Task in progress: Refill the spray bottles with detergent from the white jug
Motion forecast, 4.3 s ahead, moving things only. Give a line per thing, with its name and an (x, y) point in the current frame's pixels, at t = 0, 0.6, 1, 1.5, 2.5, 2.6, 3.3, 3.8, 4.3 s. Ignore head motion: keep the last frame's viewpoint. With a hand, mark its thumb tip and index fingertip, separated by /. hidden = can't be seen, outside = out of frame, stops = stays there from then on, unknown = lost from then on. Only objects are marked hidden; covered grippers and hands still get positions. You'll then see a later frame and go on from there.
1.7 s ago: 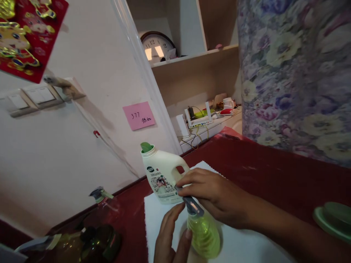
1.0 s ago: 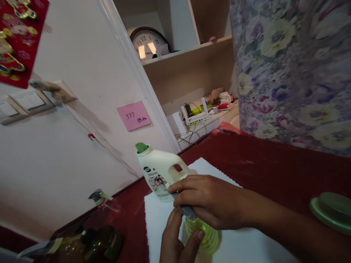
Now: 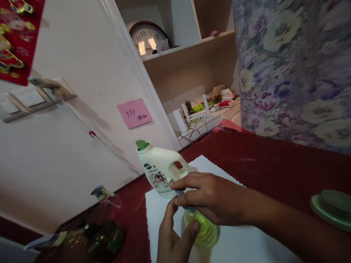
left hand: (195, 217)/(183, 197) (192, 206)/(188, 197) (197, 205)/(190, 200) (197, 205)/(187, 198) (195, 206)/(191, 196) (192, 206)/(190, 196) (192, 205)/(191, 195) (194, 204)/(191, 197) (198, 203)/(190, 196)

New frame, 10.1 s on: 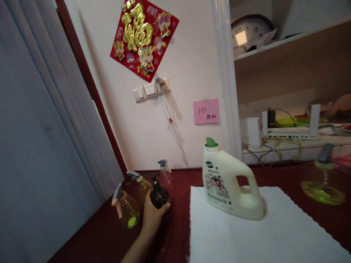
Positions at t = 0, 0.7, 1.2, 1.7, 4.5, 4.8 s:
dark green round bottle: (160, 199) (160, 197) (160, 200) (160, 200) (170, 196) (220, 242)
black pump head with tube: (156, 184) (156, 184) (157, 185) (157, 185) (162, 179) (210, 209)

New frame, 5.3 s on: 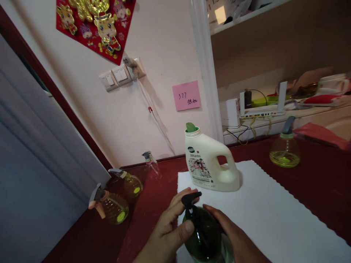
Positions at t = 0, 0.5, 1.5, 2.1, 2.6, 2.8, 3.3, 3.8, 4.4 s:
dark green round bottle: (206, 236) (205, 236) (205, 236) (208, 232) (210, 227) (210, 224) (201, 222) stops
black pump head with tube: (190, 208) (166, 194) (173, 200) (131, 183) (155, 203) (156, 203) (161, 201) hidden hidden
left hand: (193, 221)/(196, 199) (164, 201)/(171, 187) (172, 205)/(176, 189) (124, 183)/(133, 176) (158, 207)/(157, 205) (157, 208)/(156, 204) (164, 202)/(166, 192) (163, 162)/(164, 156) (151, 161)/(152, 158)
right hand: (208, 257)/(202, 207) (209, 261)/(200, 208) (209, 262)/(201, 208) (218, 256)/(206, 204) (219, 250)/(210, 201) (218, 249)/(211, 201) (216, 242)/(211, 200) (223, 160)/(231, 147) (215, 149)/(221, 156)

